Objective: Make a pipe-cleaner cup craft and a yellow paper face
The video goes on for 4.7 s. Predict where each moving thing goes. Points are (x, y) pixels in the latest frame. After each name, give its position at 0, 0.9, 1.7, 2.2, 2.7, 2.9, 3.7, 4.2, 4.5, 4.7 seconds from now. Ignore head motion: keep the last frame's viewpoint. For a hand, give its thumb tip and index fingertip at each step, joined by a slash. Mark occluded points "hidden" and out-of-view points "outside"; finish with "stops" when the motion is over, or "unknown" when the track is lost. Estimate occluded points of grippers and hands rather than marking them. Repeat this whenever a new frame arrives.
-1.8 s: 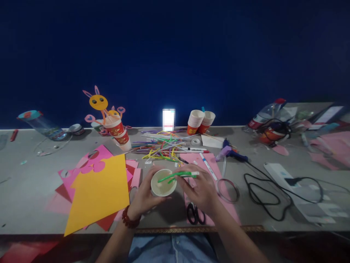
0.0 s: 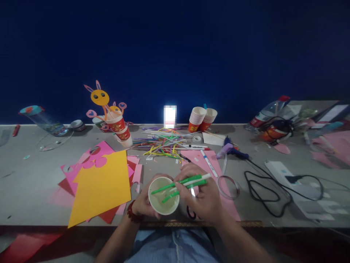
red paper cup: (164, 196) (164, 193) (171, 197) (170, 194) (171, 194) (173, 193) (174, 196) (175, 202) stops
green pipe cleaners on white straw: (182, 185) (183, 186) (181, 184) (180, 188) (177, 184) (178, 181) (176, 180) (176, 181) (174, 181) (173, 185)
left hand: (155, 222)/(167, 181) (159, 218)/(168, 179) (167, 224)/(173, 182) (167, 220)/(173, 179) (168, 219)/(175, 180) (171, 219)/(177, 181) (162, 188)/(176, 176) (164, 193)/(179, 181) stops
right hand: (178, 183)/(178, 184) (179, 181)/(178, 185) (179, 187)/(174, 183) (180, 192)/(175, 187) (175, 187)/(170, 184) (175, 184)/(172, 186) (175, 185)/(181, 196) (178, 192)/(173, 186) (179, 193)/(169, 186) (178, 195)/(165, 188)

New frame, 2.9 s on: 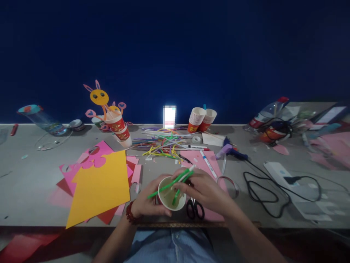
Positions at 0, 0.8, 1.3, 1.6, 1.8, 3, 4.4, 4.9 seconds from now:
red paper cup: (172, 194) (173, 197) (174, 203) (174, 201) (174, 202) (171, 205) (164, 192) (161, 177)
green pipe cleaners on white straw: (177, 182) (175, 181) (175, 181) (173, 181) (172, 186) (176, 190) (162, 168) (152, 155)
left hand: (169, 220)/(176, 181) (161, 188)/(175, 176) (163, 193)/(178, 182) (164, 191)/(179, 178) (163, 192)/(179, 180) (151, 206)/(175, 186) (146, 176)/(167, 178) (157, 167)/(167, 171)
right hand: (175, 185)/(171, 187) (175, 186)/(181, 196) (177, 192)/(172, 186) (178, 194)/(168, 187) (178, 196)/(164, 188) (172, 194)/(173, 198) (177, 180)/(172, 172) (165, 191)/(163, 195)

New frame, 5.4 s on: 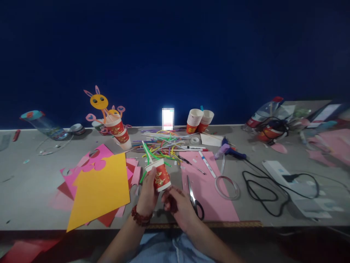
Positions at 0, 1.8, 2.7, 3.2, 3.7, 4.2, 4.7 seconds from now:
red paper cup: (160, 176) (162, 185) (165, 189) (169, 192) (166, 191) (163, 180) (162, 180)
green pipe cleaners on white straw: (149, 156) (157, 165) (173, 173) (171, 171) (167, 167) (161, 159) (158, 156)
left hand: (154, 166)/(164, 172) (165, 184)/(167, 178) (171, 194)/(169, 174) (173, 197)/(173, 181) (169, 194)/(171, 183) (160, 170)/(168, 171) (162, 175)/(165, 170)
right hand: (166, 187)/(165, 192) (170, 196)/(168, 183) (174, 175)/(175, 175) (168, 169)/(171, 173) (164, 166)/(168, 171) (178, 161)/(174, 160) (176, 191)/(175, 186)

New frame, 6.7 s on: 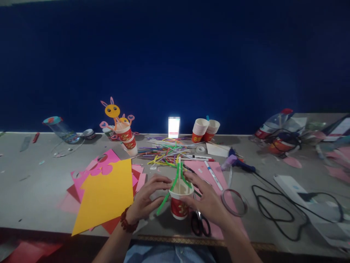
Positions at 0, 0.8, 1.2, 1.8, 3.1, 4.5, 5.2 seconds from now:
red paper cup: (181, 199) (182, 194) (181, 189) (182, 188) (181, 190) (186, 196) (186, 195)
blue hot glue gun: (240, 162) (240, 162) (240, 162) (240, 162) (240, 162) (237, 159) (248, 158)
left hand: (166, 198)/(172, 187) (169, 201)/(173, 194) (167, 198)/(171, 193) (170, 195)/(168, 191) (171, 194)/(171, 185) (172, 199)/(175, 199) (173, 197)/(174, 198)
right hand: (181, 197)/(182, 174) (182, 197)/(180, 182) (182, 198)/(176, 190) (183, 196)/(178, 183) (184, 197)/(185, 177) (245, 170)/(241, 160) (252, 164)/(247, 158)

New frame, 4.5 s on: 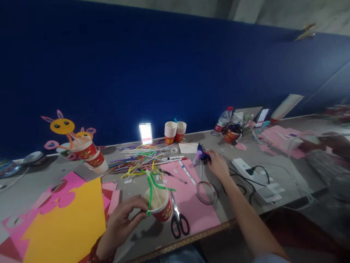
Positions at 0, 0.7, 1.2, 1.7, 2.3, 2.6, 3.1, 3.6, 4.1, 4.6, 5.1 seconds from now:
red paper cup: (160, 204) (159, 202) (156, 195) (158, 193) (157, 191) stops
blue hot glue gun: (203, 153) (211, 151) (239, 152) (195, 213) (180, 212) (179, 211) (178, 210) (178, 208) (177, 207) (178, 209) (182, 207)
left hand: (146, 211)/(148, 211) (145, 209)/(147, 210) (146, 206)/(150, 206) (151, 209)/(154, 203) (151, 202)/(153, 199) (152, 201)/(154, 199) (152, 202)/(156, 200) (152, 201)/(156, 201) (152, 200)/(156, 200) (151, 200)/(156, 200) (150, 202)/(154, 199)
right hand: (211, 161)/(207, 153) (214, 155)/(211, 150) (226, 152)/(227, 156) (191, 220)/(194, 216) (182, 219)/(183, 217) (181, 215)/(187, 217) (180, 214)/(189, 218) (180, 213)/(190, 216) (179, 211)/(190, 217) (180, 214)/(191, 218) (182, 212)/(193, 218)

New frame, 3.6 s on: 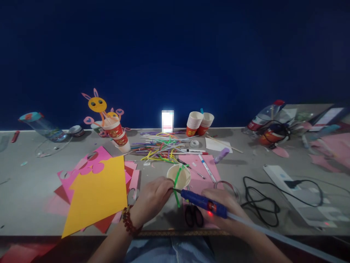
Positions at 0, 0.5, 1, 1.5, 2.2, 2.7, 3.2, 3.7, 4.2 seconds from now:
red paper cup: (179, 178) (179, 178) (178, 178) (178, 177) (176, 178) (178, 180) (182, 186) stops
green pipe cleaners on white straw: (178, 176) (178, 176) (177, 175) (176, 172) (168, 169) (172, 171) (180, 177) stops
blue hot glue gun: (205, 204) (205, 204) (206, 205) (211, 204) (247, 157) (240, 161) stops
left hand: (172, 188)/(175, 189) (172, 187)/(175, 188) (171, 187)/(175, 188) (169, 189)/(174, 187) (164, 187)/(166, 184) (168, 190)/(171, 188) (175, 200)/(177, 197) (174, 203)/(181, 199) (174, 200)/(182, 199)
right hand: (200, 207)/(210, 213) (199, 205)/(211, 214) (200, 208)/(212, 215) (202, 206)/(214, 216) (248, 163)/(246, 158) (252, 158)/(250, 157) (192, 198)/(186, 196) stops

